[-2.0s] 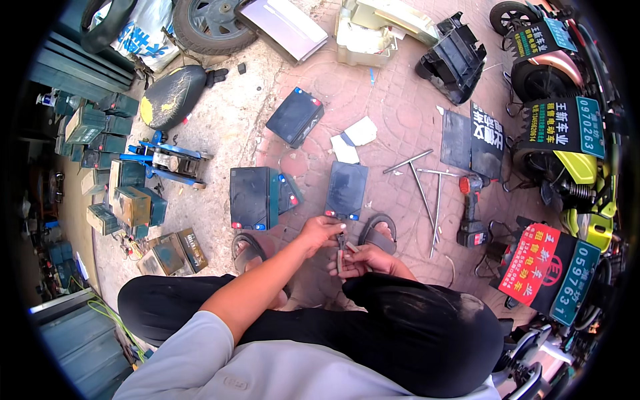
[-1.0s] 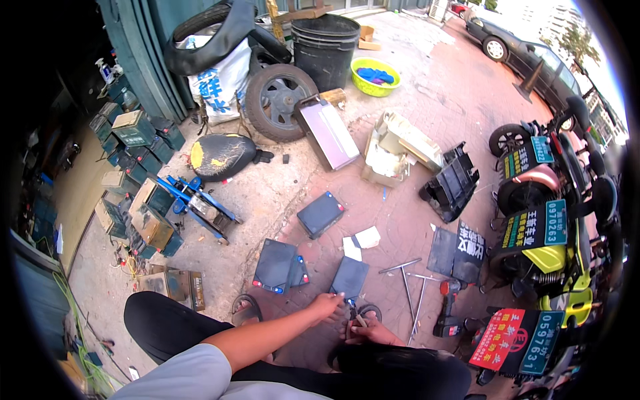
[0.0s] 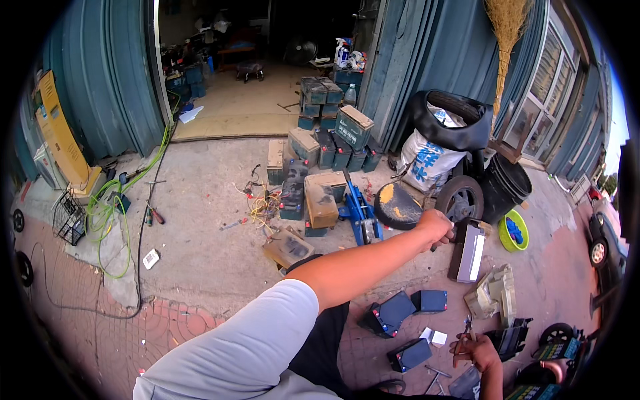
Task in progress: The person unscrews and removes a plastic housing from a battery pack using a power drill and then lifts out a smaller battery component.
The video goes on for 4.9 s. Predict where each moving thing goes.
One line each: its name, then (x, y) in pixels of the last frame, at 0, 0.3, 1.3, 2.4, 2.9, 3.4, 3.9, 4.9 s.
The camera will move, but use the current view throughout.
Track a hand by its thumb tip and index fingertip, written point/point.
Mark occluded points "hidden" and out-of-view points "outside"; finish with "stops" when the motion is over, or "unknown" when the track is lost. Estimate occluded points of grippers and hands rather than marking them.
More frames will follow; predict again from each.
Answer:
teal lead-acid battery with black top: (394, 309) (394, 309) (394, 309) (405, 304) (406, 303) (411, 306) (446, 259) (476, 249)
red-handled pliers: (465, 335) (463, 330) (456, 324) (470, 335) (460, 348) (468, 349) (470, 356) (465, 346)
left hand: (452, 223)/(451, 226) (457, 204)/(456, 207) (449, 205)/(448, 208) (388, 315)/(382, 280) (384, 306)/(383, 273) (391, 302)/(391, 282) (425, 260)/(406, 253) (373, 336)/(385, 310)
right hand: (464, 341)/(459, 339) (461, 333)/(456, 332) (454, 330)/(449, 329) (471, 355)/(481, 335) (451, 373)/(460, 359) (455, 373)/(467, 356) (480, 369)/(484, 348) (478, 357)/(475, 342)

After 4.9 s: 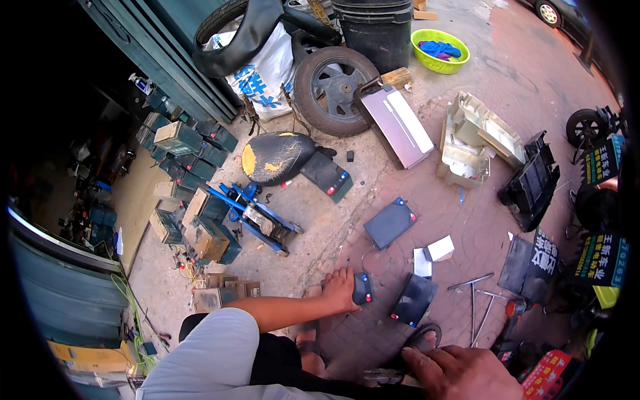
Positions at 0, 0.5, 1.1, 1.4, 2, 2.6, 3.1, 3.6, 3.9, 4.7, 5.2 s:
teal lead-acid battery with black top: (352, 289) (344, 251) (338, 214) (338, 214) (313, 190) (316, 196) stops
teal lead-acid battery with black top: (390, 223) (390, 223) (390, 223) (390, 223) (390, 223) (388, 227) (323, 160) (318, 156) stops
teal lead-acid battery with black top: (414, 300) (414, 300) (414, 300) (414, 300) (414, 300) (414, 300) (414, 300) (416, 299) (421, 295) (367, 262) (297, 184)
red-handled pliers: (386, 376) (393, 385) (389, 383) (387, 385) (412, 384) (402, 378) (395, 373) hidden hidden hidden (391, 392)
left hand: (358, 307)/(349, 270) (343, 270)/(333, 236) (331, 222)/(329, 192) (359, 233)/(331, 202) (324, 205)/(313, 179) (396, 235)/(379, 207) (319, 176)/(330, 138) (421, 299)/(396, 270) (429, 310)/(406, 276) (367, 252)/(365, 250) (295, 171)/(282, 194)
right hand: (430, 381)/(415, 353) (435, 391)/(421, 365) (432, 388)/(417, 362) (430, 390)/(417, 365) (448, 387)/(434, 363) (438, 389)/(435, 358) (432, 384)/(425, 352) (414, 382)/(408, 350) (408, 389)/(402, 354) (427, 393)/(411, 371) (432, 397)/(421, 374)

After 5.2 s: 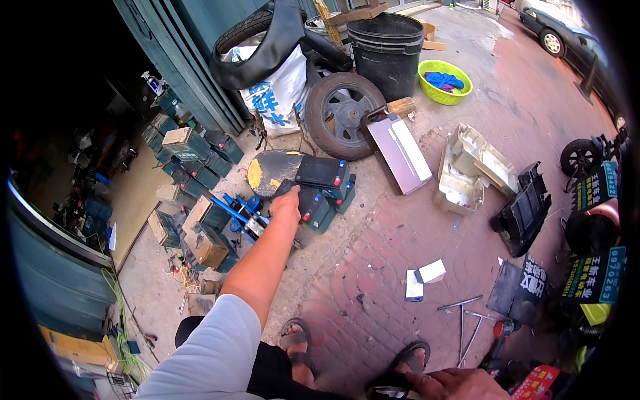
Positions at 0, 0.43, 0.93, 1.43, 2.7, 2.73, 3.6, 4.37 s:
red-handled pliers: (390, 391) (392, 384) (423, 347) (432, 322) (461, 313) stops
white cardboard packaging: (424, 278) (424, 278) (424, 278) (424, 278) (419, 279) (418, 281) (357, 303) (390, 240)
left hand: (299, 188)/(283, 209) (306, 190)/(271, 184) (316, 212)/(297, 178) (316, 213)/(298, 177) (319, 205)/(303, 177) stops
right hand: (426, 397)/(417, 376) (422, 396)/(418, 373) (433, 359)/(424, 349) (433, 320)/(432, 321) (423, 282)/(432, 279) (420, 285)/(430, 282) (361, 312)/(366, 299) (387, 253)/(391, 246)

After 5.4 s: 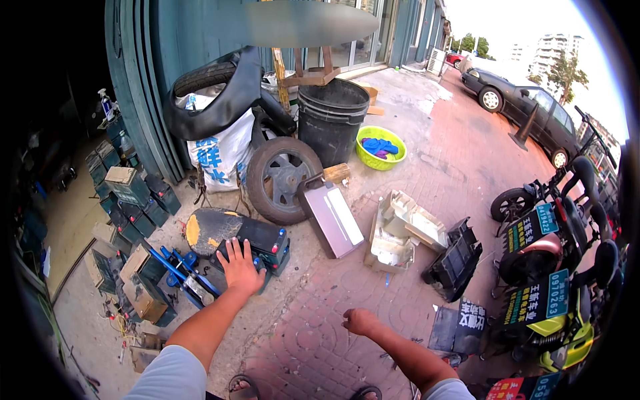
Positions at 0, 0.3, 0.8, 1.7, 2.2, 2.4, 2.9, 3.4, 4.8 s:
brown and silver battery pack with handle: (331, 217) (331, 217) (321, 219) (351, 237) (349, 328) (345, 354) (341, 373) (339, 372) (326, 347)
left hand: (263, 272)/(243, 241) (264, 265)/(243, 239) (264, 267)/(247, 242) (265, 265)/(247, 240) (305, 310)/(291, 286) (329, 337)/(323, 322) (342, 360)/(341, 356) (353, 368)/(355, 356) (314, 345)/(312, 332)
right hand: (342, 323)/(345, 315) (345, 289)/(355, 273) (316, 178)/(319, 180) (355, 217)/(354, 220) (334, 340)/(336, 344) (342, 345)/(340, 352) (370, 357)/(351, 357) (363, 356)/(359, 358) (342, 349)/(348, 337)

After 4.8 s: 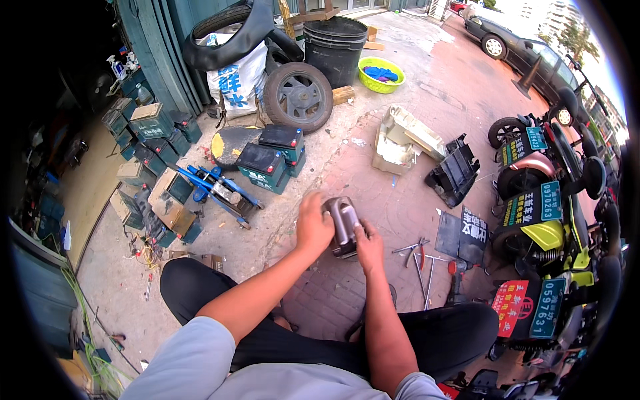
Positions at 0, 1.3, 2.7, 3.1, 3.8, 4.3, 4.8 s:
brown and silver battery pack with handle: (342, 227) (324, 245) (325, 251) (320, 253) (336, 252) (326, 247) (343, 246)
red and black cordless drill: (456, 279) (456, 279) (462, 268) (457, 275) (453, 240) (312, 245) (311, 271)
left hand: (332, 217)/(330, 205) (276, 215)/(280, 222) (284, 240)/(285, 246) (277, 254)/(276, 258) (288, 251)/(292, 250) (288, 253)/(297, 256) (299, 256)/(305, 258)
right hand: (356, 226)/(361, 219) (363, 243)/(368, 246) (460, 272)/(469, 271) (447, 290)/(460, 283) (449, 250)/(452, 246) (325, 262)/(332, 254) (313, 284)/(321, 279)

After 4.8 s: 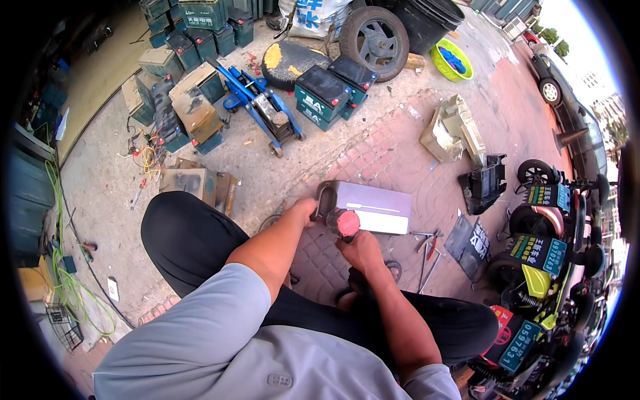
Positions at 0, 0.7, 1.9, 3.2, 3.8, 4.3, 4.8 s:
red and black cordless drill: (346, 228) (342, 221) (332, 212) (334, 215) (359, 204) (354, 192) (343, 180)
right hand: (337, 242)/(345, 238) (337, 236)/(344, 237) (332, 229)/(342, 226) (334, 231)/(343, 231) (349, 218)/(359, 220) (343, 205)/(352, 207) (342, 193)/(350, 193)

